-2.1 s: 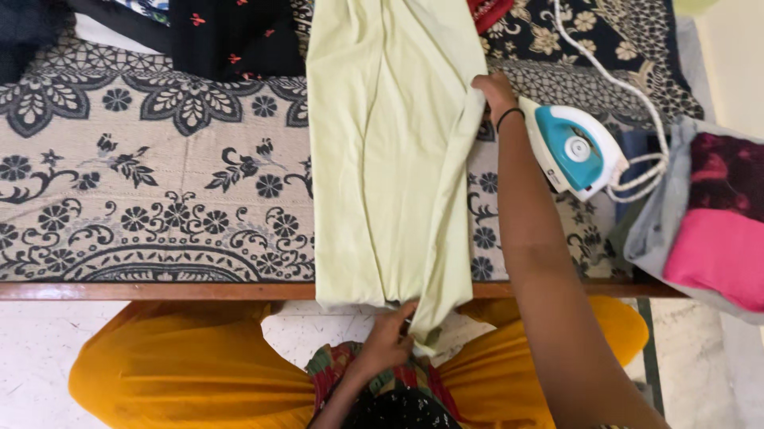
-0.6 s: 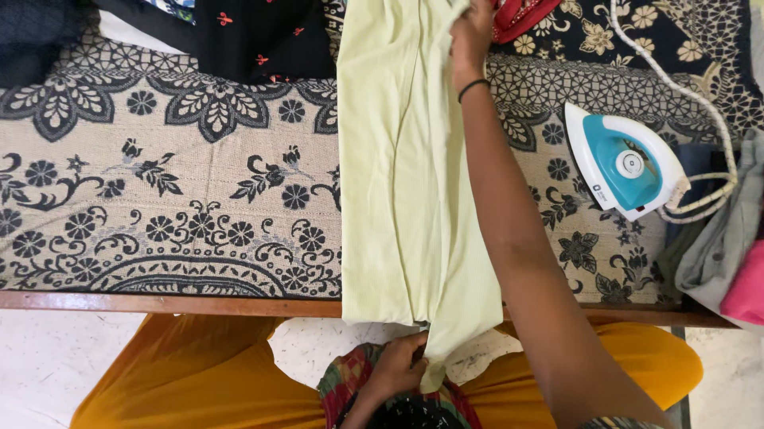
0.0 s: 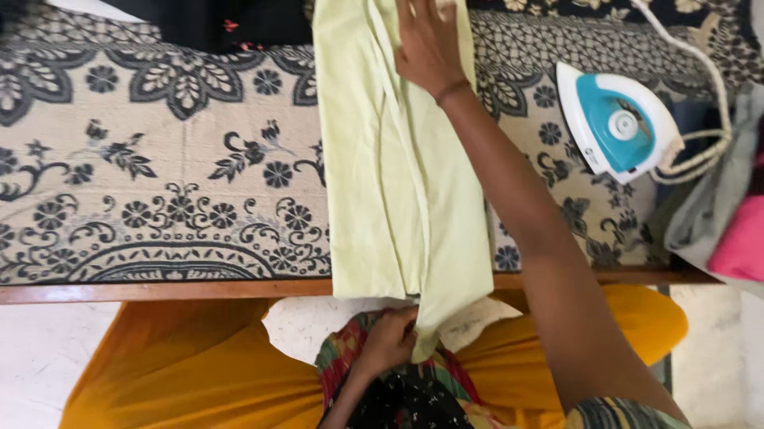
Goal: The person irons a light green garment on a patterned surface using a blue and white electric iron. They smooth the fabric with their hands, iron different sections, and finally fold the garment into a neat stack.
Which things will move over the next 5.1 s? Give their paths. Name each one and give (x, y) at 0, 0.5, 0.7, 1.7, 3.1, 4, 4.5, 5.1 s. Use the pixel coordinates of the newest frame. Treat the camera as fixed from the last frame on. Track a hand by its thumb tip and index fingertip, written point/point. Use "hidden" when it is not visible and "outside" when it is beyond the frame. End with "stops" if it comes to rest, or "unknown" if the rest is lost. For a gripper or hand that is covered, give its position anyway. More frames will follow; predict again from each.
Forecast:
light green garment: (400, 137) (393, 171) (390, 188) (398, 220) (394, 151) (394, 151) (390, 150) (381, 143)
left hand: (412, 334)/(427, 314) (397, 331)/(411, 301) (395, 331)/(406, 298) (386, 334)/(396, 311) (379, 333)/(397, 309) (375, 329)/(393, 311) (374, 330)/(392, 297) (363, 324)/(376, 303)
right hand: (409, 51)/(401, 7) (484, 241)/(475, 233) (496, 296)/(494, 301) (467, 322)/(460, 320) (409, 35)/(418, 28) (424, 59)/(403, 21) (397, 83)/(388, 40) (399, 221)/(414, 170)

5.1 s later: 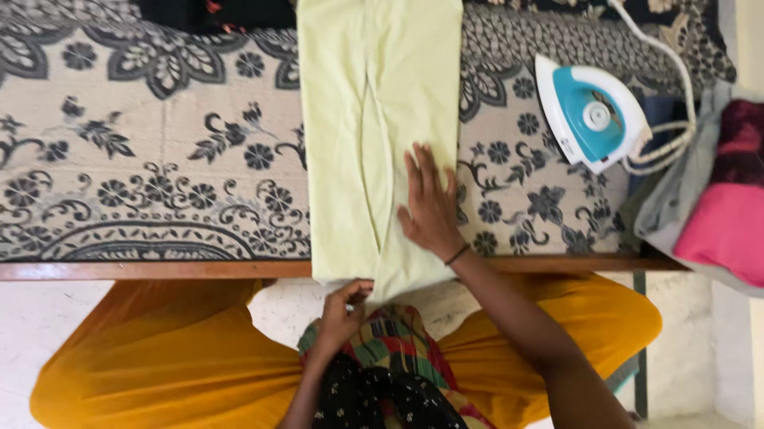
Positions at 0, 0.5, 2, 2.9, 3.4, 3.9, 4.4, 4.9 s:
light green garment: (380, 125) (375, 152) (393, 227) (405, 147) stops
blue and white electric iron: (592, 116) (592, 116) (592, 116) (592, 116) (593, 123) (596, 140) (478, 206) (462, 213)
left hand: (359, 305)/(373, 284) (348, 299)/(355, 288) (335, 362)/(343, 345) (347, 353)/(375, 322) (448, 368)/(479, 325) (444, 359)/(476, 318) (452, 357)/(467, 324) (449, 365)/(461, 329)
right hand: (396, 200)/(411, 150) (465, 313)/(462, 294) (460, 327)/(451, 312) (533, 314)/(531, 301) (629, 171)/(675, 130) (637, 165)/(678, 143) (535, 245)/(533, 214) (513, 253)/(485, 224)

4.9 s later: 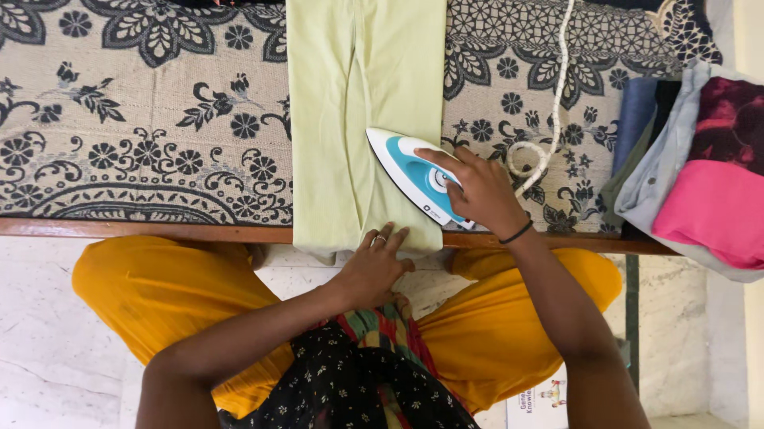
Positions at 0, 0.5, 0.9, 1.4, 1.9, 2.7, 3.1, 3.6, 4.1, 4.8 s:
blue and white electric iron: (426, 178) (411, 140) (396, 83) (399, 28) (403, 5) (407, 172) (400, 148) (383, 79) (378, 67) (400, 84)
left hand: (396, 301)/(411, 269) (389, 297)/(407, 277) (387, 295)/(405, 277) (385, 295)/(394, 277) (392, 297)/(404, 282) (390, 302)/(411, 281) (393, 298)/(406, 279) (392, 298)/(400, 279) (386, 309)/(394, 283) (388, 308)/(391, 286)
right hand: (448, 181)/(418, 148) (439, 145)/(411, 101) (414, 83)/(394, 32) (412, 8)/outside outside (440, 174)/(404, 144) (433, 152)/(395, 121) (407, 77)/(374, 37) (401, 66)/(368, 24) (424, 84)/(394, 42)

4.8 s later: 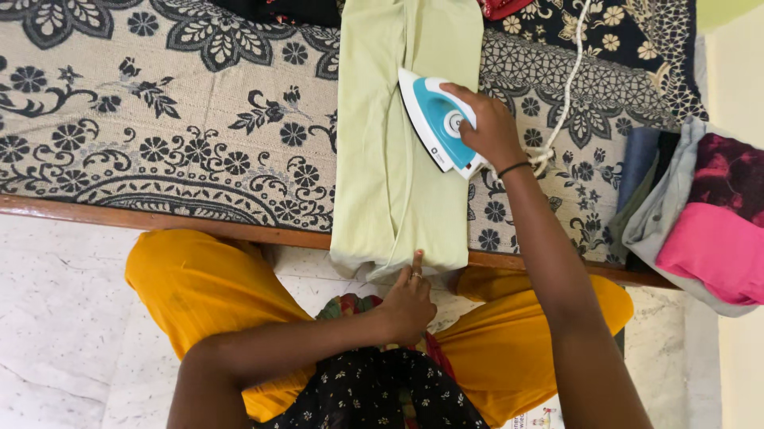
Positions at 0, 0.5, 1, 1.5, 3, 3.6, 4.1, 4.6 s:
blue and white electric iron: (444, 122) (452, 122) (454, 101) (424, 143) (511, 27) (464, 152) (466, 56) (519, 74)
left hand: (412, 330)/(412, 309) (385, 271)/(412, 246) (388, 288)/(420, 240) (406, 304)/(425, 256) (416, 306)/(426, 273) (410, 303)/(418, 292) (410, 304)/(414, 292) (406, 312)/(429, 293)
right hand: (465, 123)/(444, 84) (465, 120)/(454, 78) (462, 97)/(458, 52) (437, 142)/(405, 121) (544, 53)/(538, 33) (487, 159)/(453, 146) (492, 69)/(480, 48) (542, 82)/(547, 67)

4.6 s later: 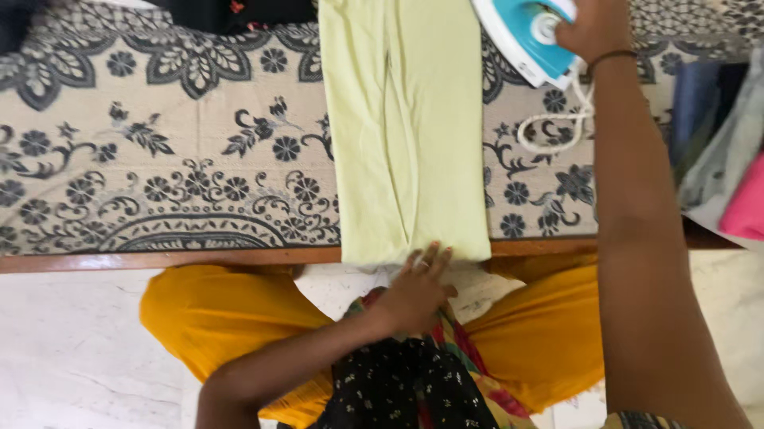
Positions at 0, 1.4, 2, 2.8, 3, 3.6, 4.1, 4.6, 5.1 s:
light green garment: (408, 107) (388, 172) (390, 209) (400, 257) (391, 201) (382, 161) (382, 143) (390, 130) (381, 110)
blue and white electric iron: (531, 31) (629, 107) stops
left hand: (431, 318)/(454, 294) (351, 314)/(344, 292) (351, 340)/(351, 319) (342, 359)/(348, 333) (317, 239)/(326, 207) (314, 273)/(329, 234) (303, 271)/(329, 242) (296, 257)/(317, 227) (347, 121)/(350, 77)
right hand: (569, 22)/(573, 1) (443, 300)/(439, 287) (455, 322)/(447, 312) (485, 315)/(473, 299) (488, 209)/(467, 195) (469, 248)/(461, 232) (462, 251)/(451, 235) (472, 222)/(460, 215) (414, 103)/(398, 92)

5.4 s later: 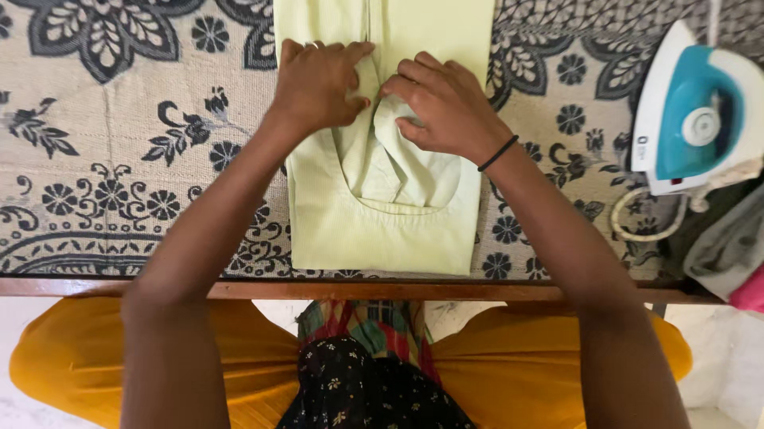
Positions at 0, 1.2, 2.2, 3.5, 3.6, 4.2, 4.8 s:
light green garment: (382, 119) (405, 138) (404, 127) (390, 114) (390, 114) (391, 133) (357, 158)
left hand: (362, 105)/(369, 46) (309, 148)/(349, 183) (375, 93)/(428, 97) (309, 75)/(310, 31) (301, 75)/(303, 28) (315, 187)/(287, 127) (307, 214)/(290, 168)
right hand: (403, 122)/(392, 94) (416, 141)/(391, 116) (451, 147)/(444, 138) (369, 183)/(361, 130) (371, 181)/(363, 130) (443, 74)/(435, 57) (335, 57)/(332, 31)

